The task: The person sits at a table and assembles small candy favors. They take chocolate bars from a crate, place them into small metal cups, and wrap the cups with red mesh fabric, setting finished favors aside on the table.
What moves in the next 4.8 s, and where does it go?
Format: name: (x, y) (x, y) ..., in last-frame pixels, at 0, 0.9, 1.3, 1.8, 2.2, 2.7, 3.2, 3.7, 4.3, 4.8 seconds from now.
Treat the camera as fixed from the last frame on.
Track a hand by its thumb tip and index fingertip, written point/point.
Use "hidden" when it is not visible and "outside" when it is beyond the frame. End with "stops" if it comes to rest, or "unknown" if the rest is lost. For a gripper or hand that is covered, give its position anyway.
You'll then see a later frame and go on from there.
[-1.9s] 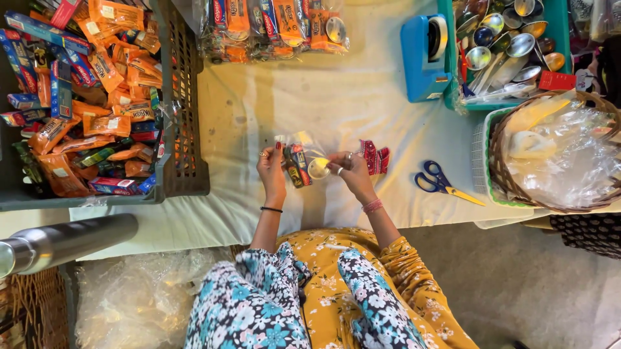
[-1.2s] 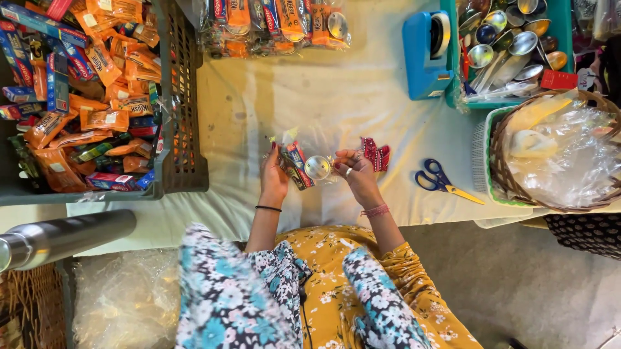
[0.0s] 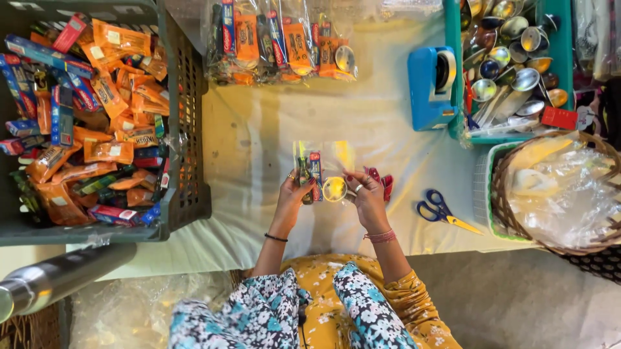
clear plastic bag of small items with a metal cup: (323, 174) (235, 20) stops
small dark green bottle: hidden hidden hidden hidden hidden (78, 89) (26, 142) hidden hidden (89, 112)
left hand: (312, 180)/(310, 166) (215, 25)/(199, 11) (238, 74)/(213, 53) (196, 121)/(177, 104) (143, 109)/(109, 102) (105, 106)/(86, 104) (28, 126)/outside (119, 119)/(56, 92) (97, 125)/(48, 112) (106, 120)/(54, 117)
right hand: (352, 181)/(348, 173) (271, 31)/(274, 22) (307, 95)/(305, 93) (335, 187)/(334, 179) (326, 204)/(325, 188) (326, 205)/(325, 190) (329, 206)/(327, 193) stops

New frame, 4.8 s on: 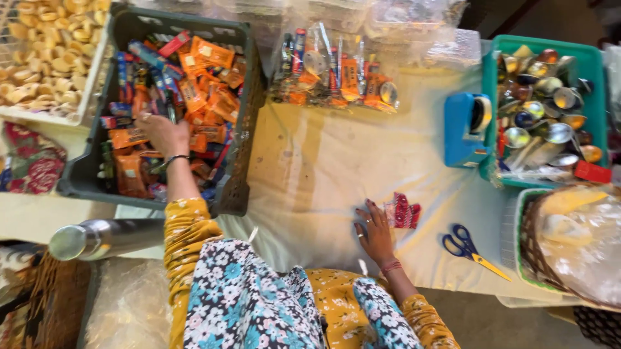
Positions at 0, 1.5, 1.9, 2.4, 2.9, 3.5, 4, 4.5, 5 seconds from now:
small dark green bottle: (172, 111) (348, 195) (340, 196) (331, 200) stops
small blue and red tube: hidden hidden (330, 203) (318, 213) stops
orange wrapped bar: hidden hidden hidden hidden hidden hidden (315, 140) (358, 187) (363, 195)
left hand: (180, 120)/(145, 112) (345, 202)/(336, 180) (337, 220)/(322, 188) (206, 114)/(193, 96) (214, 142)/(189, 122) (192, 138)/(182, 121) (310, 156)/(312, 148) (347, 216)/(356, 200) (358, 207)/(360, 186)
right hand: (359, 224)/(360, 210) (357, 229)/(358, 214) (359, 225)/(360, 209) (358, 226)/(359, 210) (359, 224)/(359, 209) (358, 224)/(359, 209) (359, 222)/(360, 205) (360, 225)/(360, 207) (326, 272)/(314, 237)

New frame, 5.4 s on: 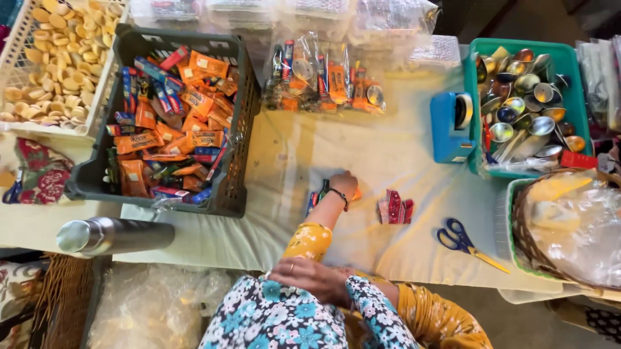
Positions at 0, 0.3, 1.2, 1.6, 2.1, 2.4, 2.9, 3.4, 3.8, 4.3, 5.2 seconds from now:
orange wrapped bar: (354, 192) (354, 193) (343, 190) (336, 189) (342, 195) (345, 199) (353, 211) hidden hidden hidden (344, 206)
red patterned cloth: (395, 207) (395, 207) (349, 208) (338, 209) (356, 202) (366, 198) (388, 190) (352, 200) (343, 201) (336, 201) (353, 213)
left hand: (351, 197)/(352, 182) (346, 209)/(351, 192) (351, 200)/(363, 195) (324, 187)/(343, 183) (342, 195)/(364, 190) (332, 193)/(355, 189) (335, 196)/(356, 194) (326, 193)/(354, 192) (319, 192)/(346, 190) (321, 203)/(336, 193) (337, 196)/(346, 192)
right hand: (286, 290)/(270, 274) (293, 294)/(275, 279) (359, 217)/(356, 197) (348, 220)/(347, 195) (356, 207)/(358, 183) (359, 213)/(357, 191) (378, 202)/(388, 190) (348, 221)/(344, 195) (339, 226)/(341, 199) (330, 231)/(328, 206) (354, 213)/(353, 203)

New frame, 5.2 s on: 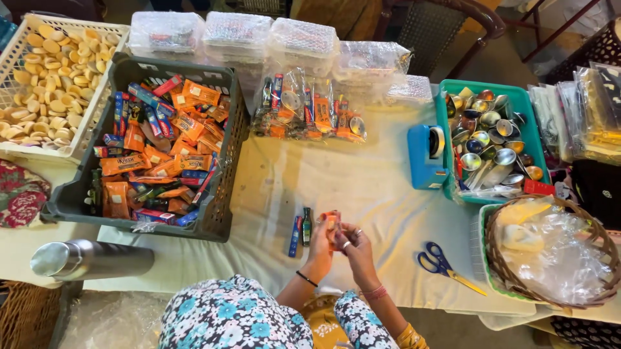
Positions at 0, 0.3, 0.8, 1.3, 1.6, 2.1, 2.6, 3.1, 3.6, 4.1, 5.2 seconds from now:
orange wrapped bar: (332, 229) (336, 235) (329, 219) (326, 227) (327, 230) (329, 236) (338, 233) (339, 248) hidden hidden (335, 231)
red patterned cloth: (341, 236) (345, 225) (327, 228) (335, 214) (333, 219) (339, 215) (345, 223) (349, 227) (329, 216) (333, 214) (356, 224)
left hand: (325, 219)/(334, 215) (327, 220)/(335, 219) (320, 220)/(327, 213) (315, 221)/(325, 215) (317, 220)/(331, 219) (311, 216)/(332, 216) (341, 232)/(343, 223) (351, 241)/(343, 230) (317, 216)/(333, 213) (332, 222)/(341, 220) (333, 227)/(330, 220)
right hand: (341, 235)/(340, 225) (344, 230)/(343, 226) (331, 243)/(332, 230) (343, 229)/(342, 215) (327, 244)/(324, 227) (337, 238)/(334, 230) (353, 229)/(351, 219) (357, 234)/(351, 229) (327, 239)/(323, 221) (344, 228)/(339, 213) (366, 227)/(359, 225)

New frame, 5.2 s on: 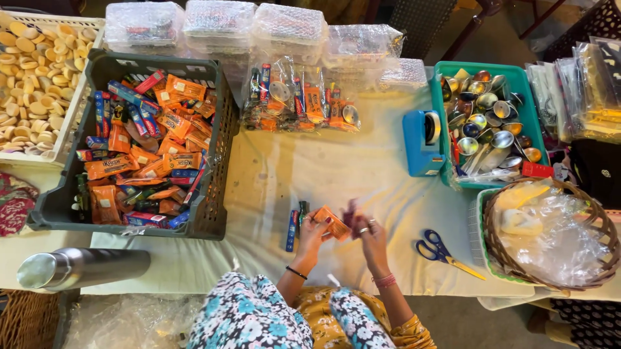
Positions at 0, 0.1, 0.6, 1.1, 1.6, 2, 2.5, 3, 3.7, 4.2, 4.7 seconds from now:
orange wrapped bar: (331, 223) (328, 217) (329, 219) hidden hidden hidden (314, 225) (329, 233) (347, 243) (317, 221) (331, 223)
red patterned cloth: (351, 214) (340, 232) (341, 232) (327, 215) (315, 211) (317, 212) (328, 202) (308, 224) (348, 212) (329, 221) (354, 213)
left hand: (329, 219)/(325, 211) (329, 219)/(325, 211) (326, 217)/(319, 209) (310, 211)/(327, 204) (303, 206)/(323, 199) (297, 207)/(324, 202) (299, 206)/(321, 208) (305, 215)/(316, 213) (349, 236)/(348, 224) (326, 221)/(327, 218) (336, 228)/(334, 220)
right hand: (362, 218)/(355, 215) (347, 225)/(342, 221) (345, 227)/(345, 226) (332, 231)/(334, 216) (310, 249)/(312, 220) (313, 245)/(311, 222) (326, 230)/(327, 207) (329, 234)/(321, 224) (353, 211)/(353, 205) (343, 224)/(340, 211) (351, 216)/(350, 214)

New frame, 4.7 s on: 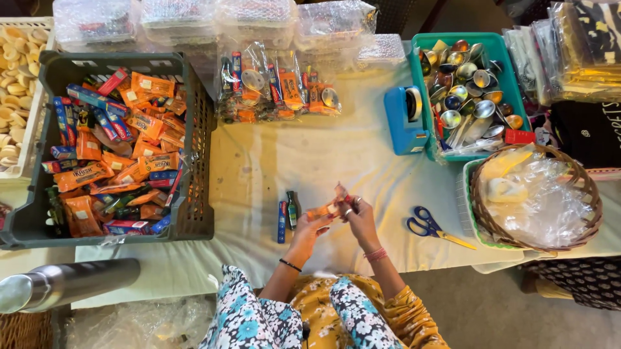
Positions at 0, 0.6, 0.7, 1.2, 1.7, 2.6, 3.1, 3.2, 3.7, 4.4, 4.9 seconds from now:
orange wrapped bar: (322, 212) (312, 203) (315, 202) (303, 202) (312, 211) (328, 226) (307, 210) (306, 209) hidden hidden hidden
red patterned cloth: (343, 201) (319, 213) (321, 212) (326, 214) (338, 198) (334, 205) (330, 216) (329, 213) (335, 200) (321, 206) (335, 205)
left hand: (327, 216)/(324, 209) (309, 205)/(318, 204) (310, 206)/(318, 205) (307, 206)/(314, 201) (328, 215)/(330, 206) (331, 219)/(330, 210) (318, 212)/(313, 206) (317, 211)/(314, 206) (328, 215)/(330, 209) (313, 216)/(316, 214) (331, 220)/(330, 210)
right hand: (341, 204)/(339, 201) (322, 226)/(318, 206) (326, 221)/(321, 203) (324, 219)/(322, 203) (347, 199)/(345, 190) (339, 202)/(340, 209) (340, 209)/(334, 212) (334, 217)/(329, 213) (343, 205)/(342, 196) (328, 225)/(325, 203) (339, 205)/(340, 209)

